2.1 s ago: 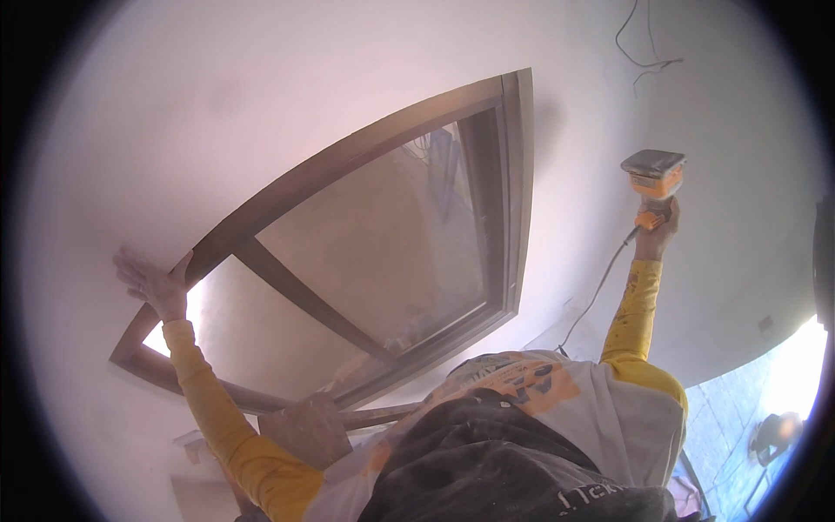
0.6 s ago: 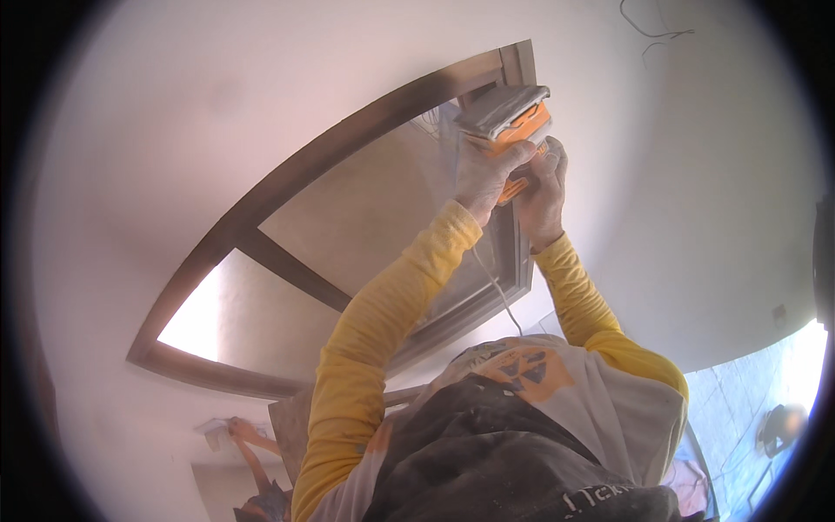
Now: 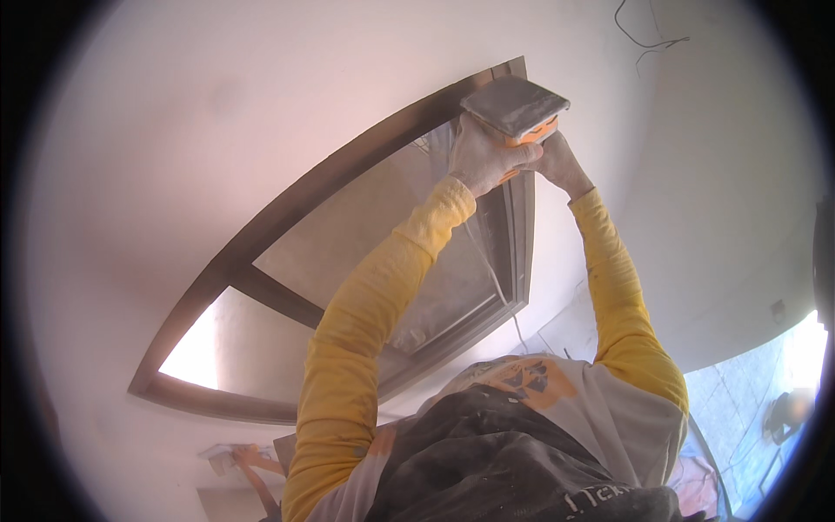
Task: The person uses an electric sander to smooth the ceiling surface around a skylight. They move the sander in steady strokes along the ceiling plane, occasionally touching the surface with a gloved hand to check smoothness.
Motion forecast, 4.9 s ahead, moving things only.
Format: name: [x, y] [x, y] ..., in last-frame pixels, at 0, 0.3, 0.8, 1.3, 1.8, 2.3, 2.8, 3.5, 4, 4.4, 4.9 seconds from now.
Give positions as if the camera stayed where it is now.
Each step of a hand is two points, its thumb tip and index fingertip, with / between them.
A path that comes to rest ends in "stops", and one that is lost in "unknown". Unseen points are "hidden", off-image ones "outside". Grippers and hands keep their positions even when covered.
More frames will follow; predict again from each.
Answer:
orange and gray electric sander: [519, 121] [508, 115] [507, 111] [505, 109] [506, 109] [506, 108] [507, 110] [505, 113] stops
left hand: [539, 157]/[504, 108] [528, 137]/[488, 109] [524, 133]/[494, 102] [521, 131]/[486, 99] [524, 131]/[484, 103] [525, 131]/[482, 102] [522, 133]/[485, 98] [523, 138]/[485, 102] [522, 141]/[482, 101] [521, 142]/[479, 103] [521, 147]/[474, 103]
right hand: [504, 166]/[508, 124] [498, 148]/[500, 117] [495, 148]/[498, 117] [494, 146]/[496, 115] [494, 146]/[498, 114] [494, 144]/[498, 114] [493, 146]/[499, 117] [491, 149]/[497, 115] [490, 152]/[494, 118] stops

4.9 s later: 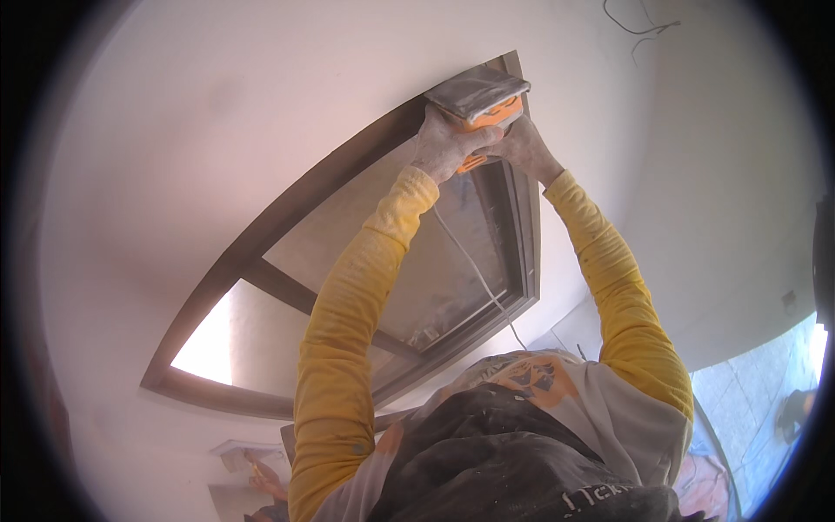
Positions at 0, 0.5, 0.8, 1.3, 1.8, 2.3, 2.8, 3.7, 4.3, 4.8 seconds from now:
orange and gray electric sander: [484, 108] [481, 110] [478, 112] [474, 117] [472, 121] [467, 124] [462, 128] [458, 129] [448, 134] [442, 136]
left hand: [501, 133]/[459, 97] [497, 136]/[460, 95] [494, 138]/[458, 98] [487, 144]/[451, 101] [494, 152]/[445, 108] [490, 157]/[438, 110] [488, 159]/[437, 110] [482, 161]/[437, 112] [473, 162]/[427, 118] [473, 163]/[423, 120]
right hand: [472, 146]/[475, 113] [468, 151]/[474, 113] [466, 153]/[472, 116] [461, 164]/[466, 124] [461, 170]/[465, 128] [457, 177]/[463, 126] [453, 174]/[460, 130] [450, 173]/[460, 133] [444, 175]/[449, 137] [437, 179]/[444, 138]

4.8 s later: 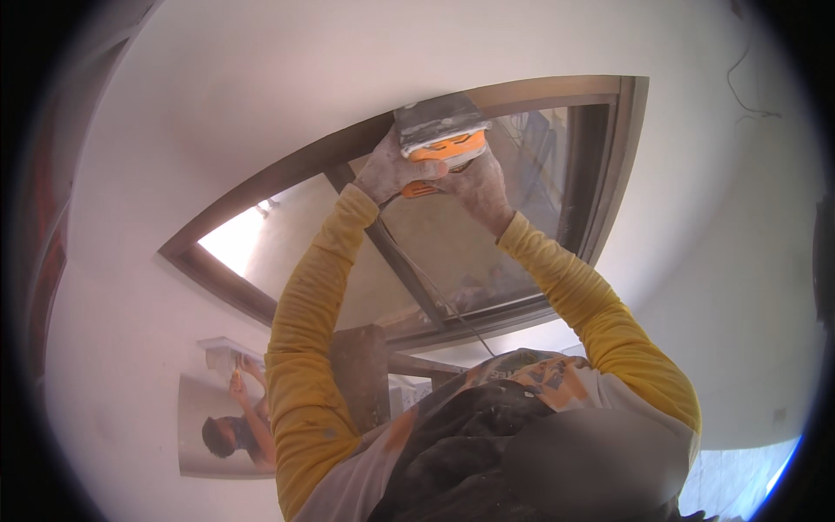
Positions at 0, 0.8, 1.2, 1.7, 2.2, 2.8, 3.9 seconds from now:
orange and gray electric sander: [441, 138] [431, 140] [425, 141] [414, 143] [437, 158] [634, 139] [648, 149]
left hand: [448, 170]/[433, 120] [435, 169]/[419, 124] [432, 169]/[411, 125] [423, 170]/[401, 130] [440, 199]/[419, 146] [660, 176]/[610, 106] [668, 194]/[654, 157]
right hand: [424, 173]/[450, 140] [414, 176]/[435, 144] [409, 175]/[426, 146] [402, 181]/[415, 151] [429, 196]/[437, 157] [661, 161]/[632, 140] [674, 162]/[655, 138]

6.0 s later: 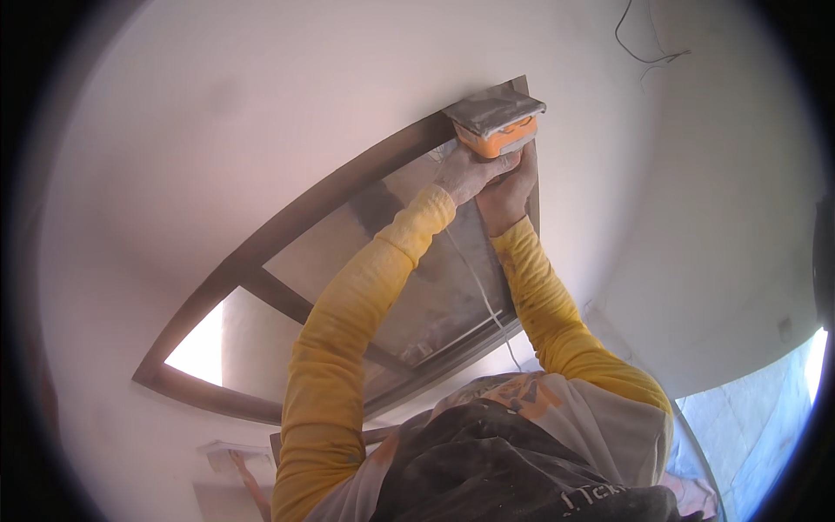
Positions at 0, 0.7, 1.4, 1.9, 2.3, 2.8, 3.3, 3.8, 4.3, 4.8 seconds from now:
orange and gray electric sander: [497, 129] [488, 176] [520, 146] [523, 63] [392, 115] [272, 192] [394, 94] [556, 45] [553, 42] outside
left hand: [517, 156]/[508, 140] [517, 210]/[501, 187] [546, 204]/[539, 165] [345, 245]/[314, 198] [242, 237]/[216, 218] [224, 256]/[187, 243] [215, 258]/[177, 244] [287, 116]/[238, 85] outside outside
right hand: [528, 138]/[507, 121] [530, 189]/[512, 163] [550, 177]/[546, 150] [533, 72]/[556, 36] [403, 129]/[398, 83] [266, 232]/[239, 216] [394, 128]/[393, 77] [563, 40]/[590, 16] [561, 41]/[585, 14] outside

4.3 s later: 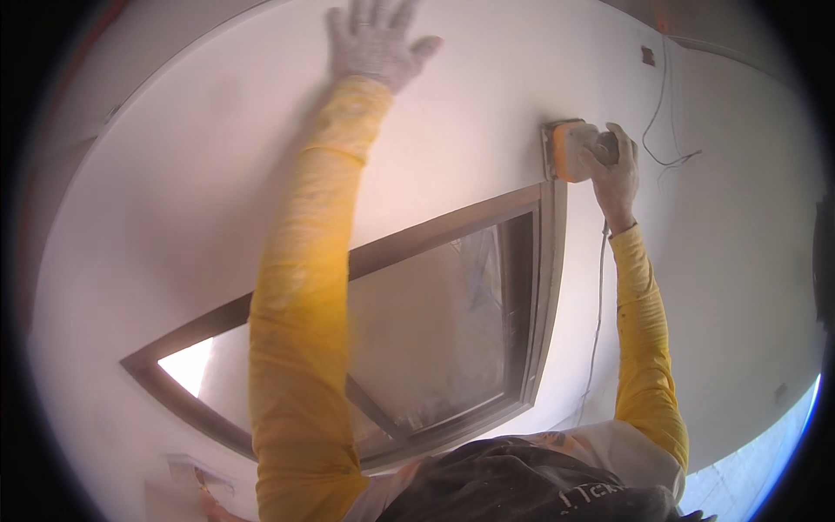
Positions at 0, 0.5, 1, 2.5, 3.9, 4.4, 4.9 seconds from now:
orange and gray electric sander: [577, 150] [598, 33] [562, 40] outside [389, 3] [362, 13] [330, 23]
left hand: [440, 46]/[418, 0] [413, 24]/outside [445, 46]/[415, 1] [436, 42]/outside [345, 46]/outside [321, 53]/[264, 10] [298, 65]/[239, 26]
right hand: [584, 150]/[606, 125] [614, 13]/[617, 11] [572, 30]/[597, 8] outside outside outside [332, 2]/outside

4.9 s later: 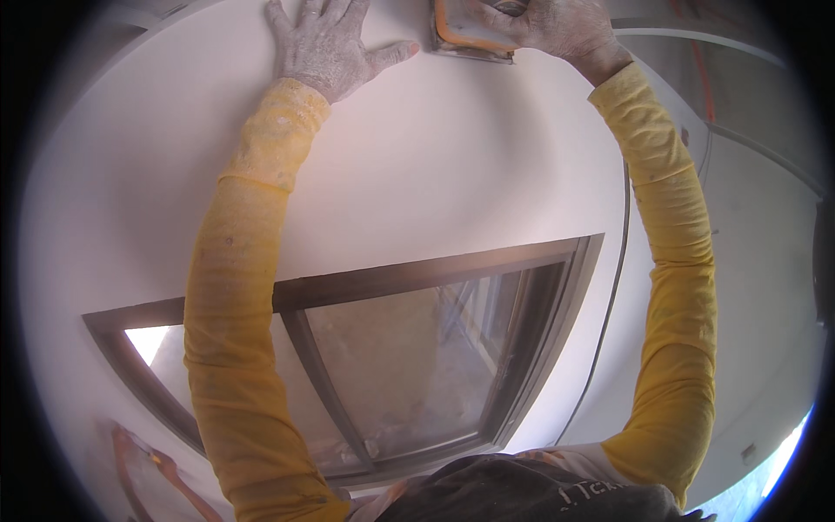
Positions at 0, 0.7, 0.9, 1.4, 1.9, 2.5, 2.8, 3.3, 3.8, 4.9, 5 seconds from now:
orange and gray electric sander: [475, 25] [569, 46] [578, 50] [533, 29] [609, 60] [579, 49] [540, 38] [457, 19] [387, 18] [244, 49] [236, 51]
left hand: [404, 50]/outside [335, 35]/outside [455, 30]/outside [432, 11]/outside [374, 11]/outside [375, 17]/outside [355, 20]/outside [312, 26]/outside [256, 38]/[224, 7] [222, 178]/[169, 164] [226, 179]/[174, 165]
right hand: [486, 6]/outside [573, 48]/[593, 4] [587, 54]/[605, 14] [548, 21]/outside [622, 68]/[632, 28] [596, 56]/[610, 7] [561, 33]/outside [469, 0]/outside outside [222, 23]/outside [210, 28]/outside

